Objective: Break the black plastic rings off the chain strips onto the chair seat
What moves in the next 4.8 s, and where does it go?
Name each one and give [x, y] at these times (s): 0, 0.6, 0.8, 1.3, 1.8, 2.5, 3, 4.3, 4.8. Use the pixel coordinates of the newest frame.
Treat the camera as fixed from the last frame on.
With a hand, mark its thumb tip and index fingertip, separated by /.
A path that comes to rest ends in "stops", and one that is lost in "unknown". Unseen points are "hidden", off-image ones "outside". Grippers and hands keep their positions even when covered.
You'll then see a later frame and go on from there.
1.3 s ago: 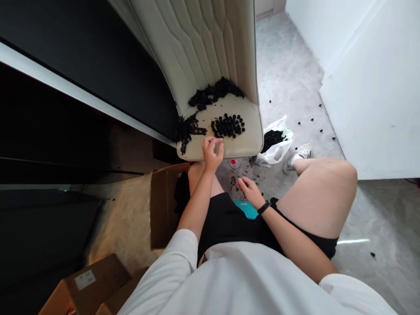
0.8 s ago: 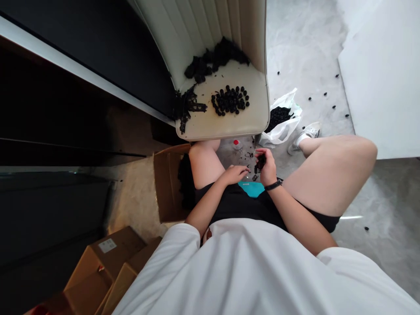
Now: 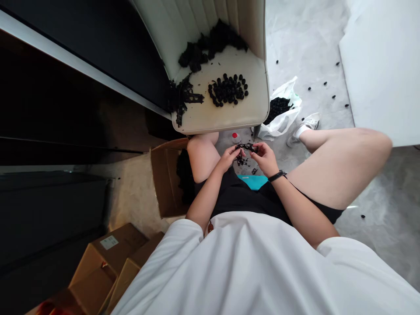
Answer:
short black plastic chain strip: [245, 146] [236, 148] [237, 147] [239, 155] [242, 156] [240, 156] [239, 159] [236, 146] [232, 151]
left hand: [241, 149]/[244, 153] [222, 138]/[232, 147] [221, 138]/[234, 145] [238, 143]/[236, 146] [248, 156]/[243, 164] [247, 156]/[246, 161] [245, 158]/[248, 162] [235, 143]/[237, 140] [230, 149]/[230, 140]
right hand: [249, 153]/[252, 147] [247, 153]/[250, 152] [248, 152]/[251, 151] [244, 155]/[247, 154] [242, 160]/[246, 160] [244, 153]/[248, 163] [243, 155]/[247, 166] [243, 152]/[245, 141] [236, 151]/[236, 147]

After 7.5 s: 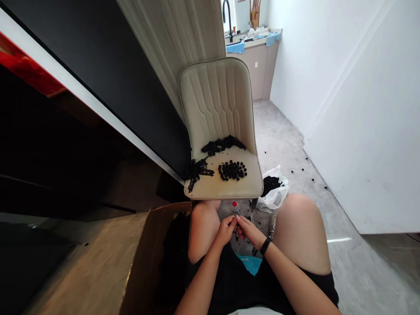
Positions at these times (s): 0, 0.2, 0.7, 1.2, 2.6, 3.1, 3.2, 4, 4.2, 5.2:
short black plastic chain strip: [234, 220] [235, 219] [233, 218] [230, 216] [210, 218] [220, 214] [221, 211] hidden hidden hidden
small black plastic ring: hidden hidden hidden hidden [241, 205] [240, 206] [240, 202] [234, 214] [231, 215] [233, 180]
left hand: [237, 217]/[238, 227] [238, 216]/[238, 226] [233, 215]/[232, 226] [229, 211]/[228, 222] [215, 212]/[215, 221] [224, 212]/[224, 206] [225, 214]/[224, 206] [209, 195]/[213, 187] [218, 210]/[222, 207] [217, 209]/[221, 208]
right hand: [236, 215]/[236, 225] [237, 217]/[237, 223] [234, 213]/[234, 221] [232, 210]/[233, 217] [239, 204]/[241, 212] [241, 202]/[237, 210] [241, 201]/[238, 209] [232, 216]/[232, 215] [231, 218]/[231, 216] [228, 180]/[232, 180]

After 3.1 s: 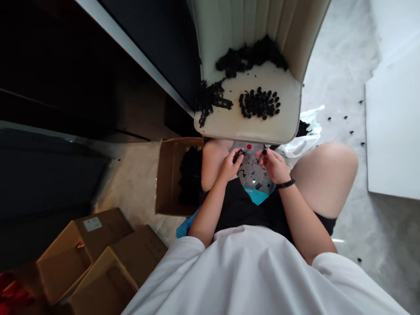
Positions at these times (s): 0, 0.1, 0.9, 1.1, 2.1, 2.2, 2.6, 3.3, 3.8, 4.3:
small black plastic ring: [264, 151] [264, 148] [252, 157] [249, 158] [259, 119] [259, 119] hidden hidden hidden hidden
left hand: [242, 155]/[243, 148] [243, 156]/[243, 149] [227, 134]/[233, 125] [236, 152]/[241, 149] [234, 150]/[239, 150] [234, 150]/[239, 150] [234, 150]/[238, 150] [246, 154]/[250, 151] [299, 244]/[325, 223] [337, 238]/[334, 231]
right hand: [268, 148]/[259, 155] [268, 146]/[260, 154] [250, 159]/[250, 158] [249, 161]/[248, 159] [253, 117]/[258, 119] [254, 118]/[259, 122] [256, 129]/[257, 132] [255, 161]/[259, 140] stops

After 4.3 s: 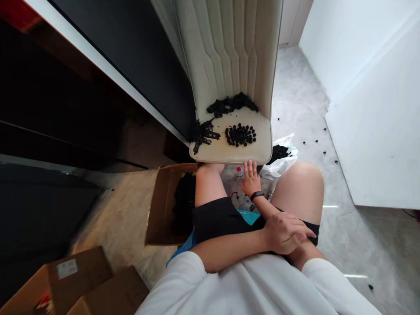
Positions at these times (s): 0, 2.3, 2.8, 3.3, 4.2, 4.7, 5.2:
long black plastic strip of rings: [220, 107] [223, 108] [223, 110] [230, 87] [248, 142] [245, 132] [239, 149]
left hand: [310, 241]/[313, 239] [217, 120]/[220, 110] [222, 117]/[219, 114] [231, 70]/[224, 72] [254, 122]/[246, 70] [254, 137]/[247, 64] [224, 161]/[205, 93]

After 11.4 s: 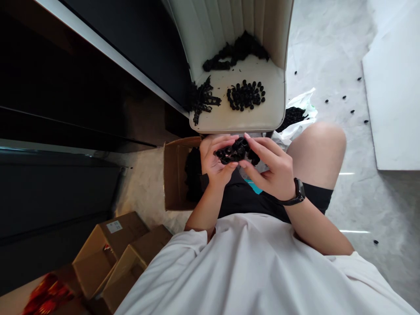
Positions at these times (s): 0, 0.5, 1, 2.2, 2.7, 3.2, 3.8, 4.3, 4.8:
long black plastic strip of rings: [236, 152] [236, 152] [237, 154] [255, 156] [270, 159] [283, 166] [334, 134] [302, 146] [280, 145]
small black plastic strip fragment: hidden hidden hidden hidden hidden hidden [259, 214] [250, 181] [242, 172]
left hand: [238, 167]/[238, 142] [238, 165]/[230, 139] [240, 167]/[230, 144] [237, 168]/[236, 169] [256, 184]/[256, 185] [270, 206]/[271, 202] [260, 207]/[255, 218] [253, 184]/[258, 180] [246, 173]/[249, 175]
right hand: [242, 163]/[241, 137] [243, 162]/[238, 137] [247, 161]/[240, 138] [297, 135]/[286, 137] [317, 128]/[286, 133] [341, 112]/[312, 128] [408, 87]/[379, 103] [337, 110]/[322, 122] [277, 137]/[270, 136]

